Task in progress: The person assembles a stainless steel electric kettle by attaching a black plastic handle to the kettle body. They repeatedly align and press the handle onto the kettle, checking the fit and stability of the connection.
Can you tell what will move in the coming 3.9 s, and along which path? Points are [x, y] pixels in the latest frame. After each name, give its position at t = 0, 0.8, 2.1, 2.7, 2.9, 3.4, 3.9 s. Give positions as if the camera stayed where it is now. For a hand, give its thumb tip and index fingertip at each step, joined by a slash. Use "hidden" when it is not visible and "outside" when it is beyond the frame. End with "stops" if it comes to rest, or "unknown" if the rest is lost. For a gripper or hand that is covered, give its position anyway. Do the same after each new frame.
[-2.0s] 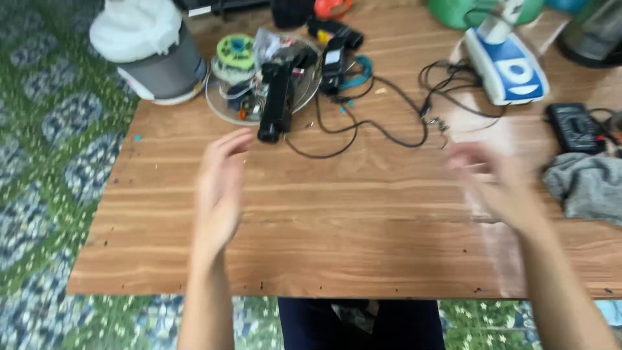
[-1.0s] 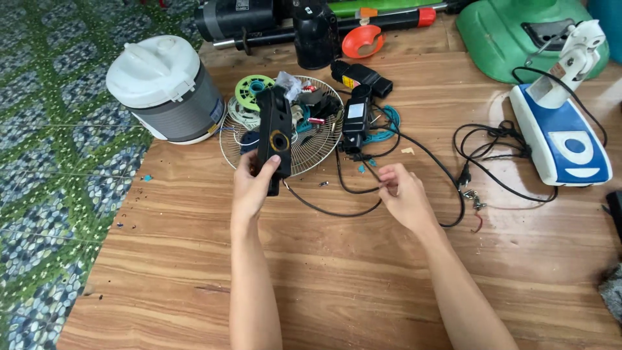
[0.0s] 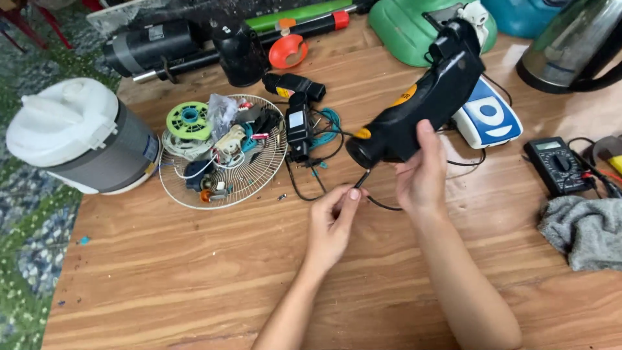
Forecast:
black corded tool handle with orange labels: [424, 102] [416, 102] [406, 106] [330, 134] [308, 141] [226, 166] [231, 159]
left hand: [355, 193]/[367, 191] [333, 193]/[333, 189] [338, 198]/[342, 194] [349, 213]/[302, 158] [319, 190]/[297, 166] [236, 199]/[207, 175] [234, 190]/[214, 186]
right hand: [422, 122]/[411, 115] [411, 130]/[412, 116] [398, 130]/[401, 116] [322, 187]/[341, 145] [340, 163]/[325, 149] [324, 191]/[321, 166] [324, 190]/[319, 168]

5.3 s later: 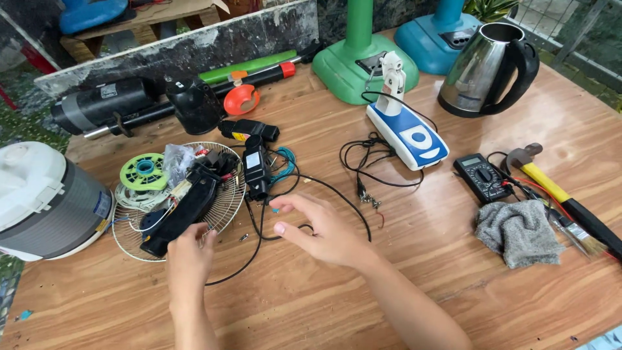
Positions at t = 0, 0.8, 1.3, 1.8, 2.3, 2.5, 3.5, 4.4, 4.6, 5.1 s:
stainless steel kettle with black handle: [483, 72] [483, 72] [500, 76] [374, 160] [208, 320] [211, 320] [216, 314] stops
left hand: [214, 234]/[208, 227] [215, 235]/[217, 234] [218, 232]/[219, 231] [197, 237]/[198, 223] outside/[106, 315] [218, 348]/[155, 294] [219, 340]/[160, 287] [227, 321]/[191, 275] [234, 312]/[225, 281] [231, 313]/[223, 284]
right hand: [276, 228]/[271, 207] [526, 78]/[554, 78] [521, 75]/[541, 64] [468, 138]/[454, 157] [261, 273]/[248, 288] [236, 305]/[234, 274] [243, 308]/[231, 274] [251, 298]/[239, 270] [269, 299]/[250, 269] [272, 298]/[254, 270]

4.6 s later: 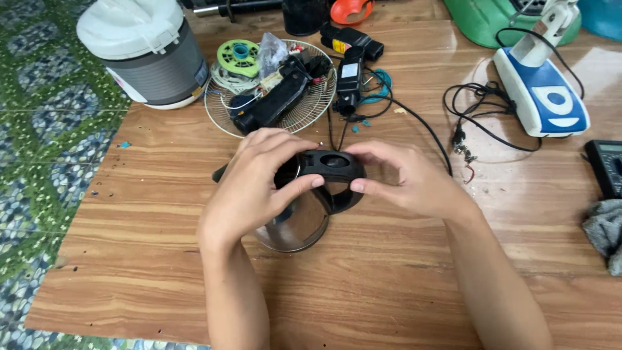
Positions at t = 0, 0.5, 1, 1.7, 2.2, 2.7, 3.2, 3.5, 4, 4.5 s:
stainless steel kettle with black handle: [287, 197] [289, 197] [287, 198] [282, 197] [269, 199] stops
left hand: [324, 181]/[320, 152] [321, 181]/[318, 154] [321, 177]/[322, 149] [316, 161]/[317, 150] [338, 158]/[323, 171] [342, 160]/[327, 172] [318, 200]/[324, 168] [319, 196]/[327, 182] [321, 202]/[327, 184] [320, 195]/[330, 177]
right hand: [353, 188]/[341, 155] [357, 188]/[346, 157] [359, 190]/[345, 160] [358, 189]/[345, 156] [342, 209]/[327, 189] [344, 182]/[331, 212] [351, 180]/[332, 211] [357, 180]/[329, 219] [351, 193]/[329, 212] [351, 191]/[330, 215]

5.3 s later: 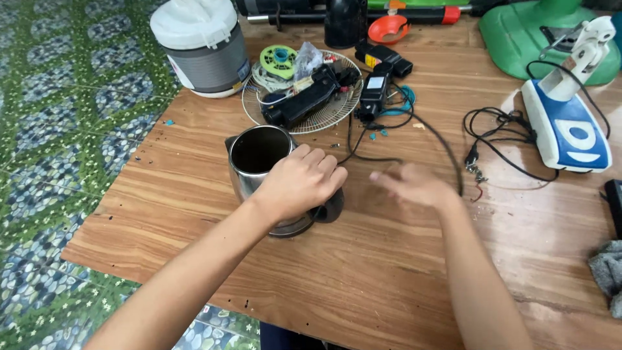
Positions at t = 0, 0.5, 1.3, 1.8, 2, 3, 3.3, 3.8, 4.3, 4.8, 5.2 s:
left hand: [342, 172]/[329, 177] [340, 169]/[328, 176] [312, 176]/[323, 146] [316, 170]/[327, 149] [315, 169]/[327, 147] [315, 169]/[329, 145] [315, 174]/[327, 154] [319, 176]/[314, 159] [319, 175]/[307, 161] [317, 173]/[317, 159] [319, 174]/[310, 164]
right hand: [369, 176]/[382, 184] [350, 183]/[340, 179] [342, 179]/[339, 143] [337, 179]/[346, 148] [334, 182]/[343, 160] [333, 177]/[326, 152] [334, 178]/[346, 139] [335, 178]/[340, 145] [327, 179]/[332, 150] [328, 180]/[340, 153] [327, 180]/[341, 158]

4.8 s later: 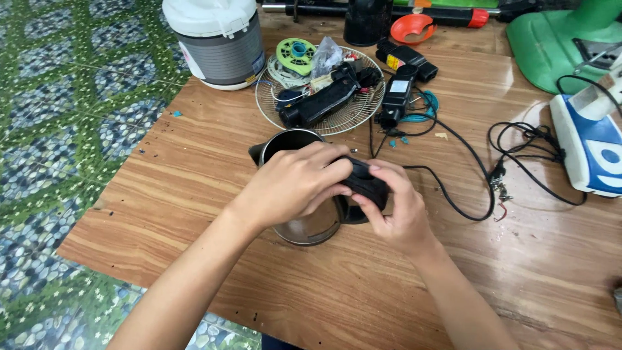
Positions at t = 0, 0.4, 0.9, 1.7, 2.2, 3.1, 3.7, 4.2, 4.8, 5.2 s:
right hand: [356, 195]/[372, 167] [356, 196]/[374, 173] [357, 195]/[372, 174] [355, 194]/[375, 175] [357, 195]/[376, 176] [358, 193]/[374, 175] [360, 193]/[369, 175] [357, 193]/[361, 172] [356, 192]/[362, 171] [356, 196]/[371, 173]

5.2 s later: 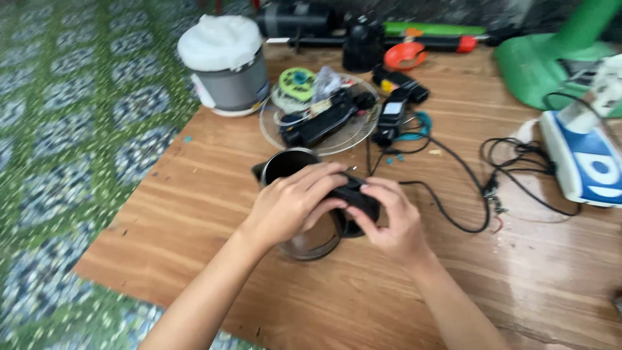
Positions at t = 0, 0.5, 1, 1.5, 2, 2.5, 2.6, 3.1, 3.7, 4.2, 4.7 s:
left hand: [344, 203]/[345, 182] [345, 196]/[352, 174] [352, 203]/[360, 181] [348, 211]/[355, 181] [345, 208]/[353, 179] [343, 187]/[356, 176] [344, 188]/[356, 176] [349, 213]/[349, 173] [332, 210]/[347, 194] [342, 215]/[352, 197] [335, 212]/[352, 195]
right hand: [352, 208]/[364, 186] [359, 208]/[364, 181] [429, 165]/[409, 147] [419, 190]/[411, 185] [401, 208]/[398, 208] [375, 207]/[368, 183] [369, 213]/[364, 187] [365, 211]/[360, 186] [366, 209]/[354, 244] [379, 212]/[358, 247] [371, 203]/[365, 219]

